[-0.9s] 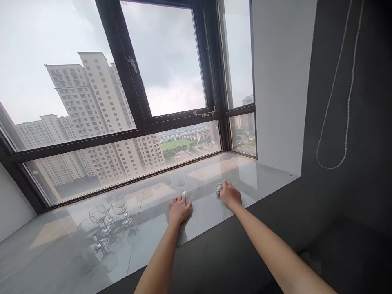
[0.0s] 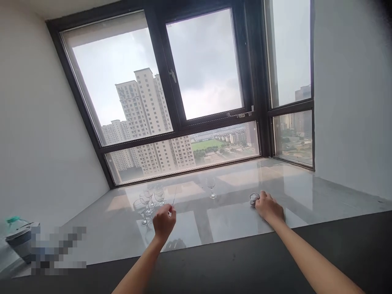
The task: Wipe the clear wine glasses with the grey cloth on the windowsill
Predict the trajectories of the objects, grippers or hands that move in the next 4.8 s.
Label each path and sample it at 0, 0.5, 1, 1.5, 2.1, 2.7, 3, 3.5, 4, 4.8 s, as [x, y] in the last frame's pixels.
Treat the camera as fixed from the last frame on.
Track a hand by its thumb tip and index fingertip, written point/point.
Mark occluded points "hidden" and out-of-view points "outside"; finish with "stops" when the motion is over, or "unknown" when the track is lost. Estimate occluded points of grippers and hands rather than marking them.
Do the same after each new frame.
grey cloth: [254, 200] [253, 199] [253, 199] [253, 199] [251, 198] [230, 195] [202, 205] [199, 206] stops
clear wine glass: [141, 210] [139, 209] [159, 208] [191, 211] [191, 210] [190, 211] [191, 210] stops
left hand: [170, 208]/[171, 211] [148, 210]/[137, 208] [164, 211]/[161, 210] [184, 215]/[189, 210] stops
right hand: [259, 198]/[259, 195] [259, 198]/[259, 195] [259, 197]/[258, 195] [259, 198]/[259, 194] [251, 199]/[259, 190] [229, 198]/[236, 185] [202, 204]/[207, 195] [200, 208]/[201, 197] [198, 209]/[204, 193] [198, 207]/[204, 195]

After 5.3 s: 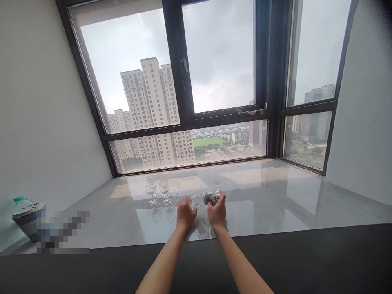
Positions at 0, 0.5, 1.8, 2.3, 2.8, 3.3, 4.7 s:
grey cloth: [211, 198] [205, 200] [219, 203] [238, 206] [240, 198] [253, 206] [254, 204]
clear wine glass: [195, 202] [196, 204] [193, 199] [193, 199] [193, 200] [193, 198] [221, 191]
right hand: [212, 201]/[219, 191] [205, 204]/[207, 192] [224, 204]/[226, 186] [239, 215]/[246, 185] [243, 201]/[255, 173] [257, 210]/[253, 195] [259, 208]/[261, 196]

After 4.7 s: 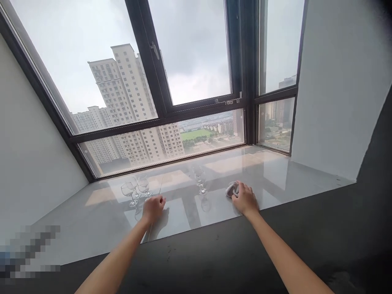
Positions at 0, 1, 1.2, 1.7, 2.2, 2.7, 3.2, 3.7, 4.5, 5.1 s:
grey cloth: [232, 191] [234, 190] [233, 189] [233, 189] [236, 189] [232, 194] [231, 194] [230, 196] [184, 180] [183, 184]
clear wine glass: [144, 189] [157, 190] [168, 187] [175, 187] [176, 188] [175, 186] [176, 186] [175, 186] [181, 192] [180, 191]
left hand: [165, 199]/[162, 205] [162, 197]/[163, 197] [173, 197]/[174, 196] [176, 197]/[176, 195] [176, 197]/[176, 196] [176, 197]/[177, 197] [176, 197]/[176, 197] [176, 197]/[176, 195] [179, 199]/[181, 197] [178, 196]/[180, 196]
right hand: [237, 194]/[238, 183] [238, 193]/[237, 183] [239, 193]/[237, 183] [239, 192]/[238, 178] [237, 192]/[235, 185] [234, 195]/[234, 191] [237, 198]/[232, 186] [234, 198]/[231, 192] [190, 183]/[183, 180] [185, 182]/[184, 181]

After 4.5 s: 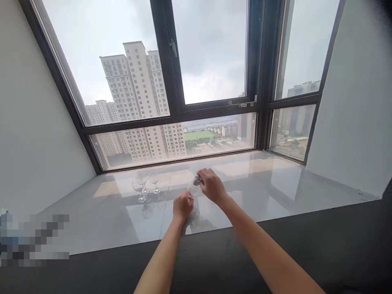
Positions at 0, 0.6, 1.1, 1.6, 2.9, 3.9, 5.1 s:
grey cloth: [198, 179] [196, 183] [194, 191] [242, 196] [247, 192] stops
clear wine glass: [192, 191] [191, 189] [188, 188] [192, 191] [217, 202] [216, 201] [216, 199]
left hand: [189, 198]/[191, 196] [188, 195]/[190, 195] [187, 194]/[188, 193] [189, 194]/[189, 194] [216, 203]/[217, 205] [218, 201]/[217, 199] [218, 199]/[216, 200]
right hand: [205, 182]/[197, 178] [198, 181]/[197, 180] [199, 192]/[195, 191] [246, 200]/[242, 197] [250, 195]/[250, 184] [249, 196]/[253, 185] [251, 194]/[251, 189]

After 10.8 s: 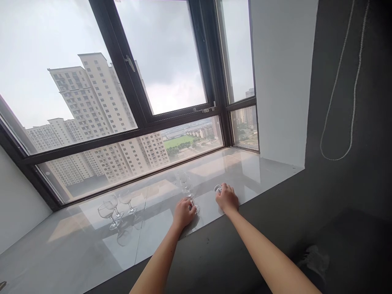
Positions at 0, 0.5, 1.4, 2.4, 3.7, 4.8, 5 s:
clear wine glass: [107, 214] [107, 214] [107, 214] [115, 216] [153, 207] [151, 205] [150, 205]
left hand: [193, 207]/[193, 211] [193, 204]/[194, 207] [148, 208]/[149, 213] [126, 215]/[126, 219] [159, 209]/[160, 209] stops

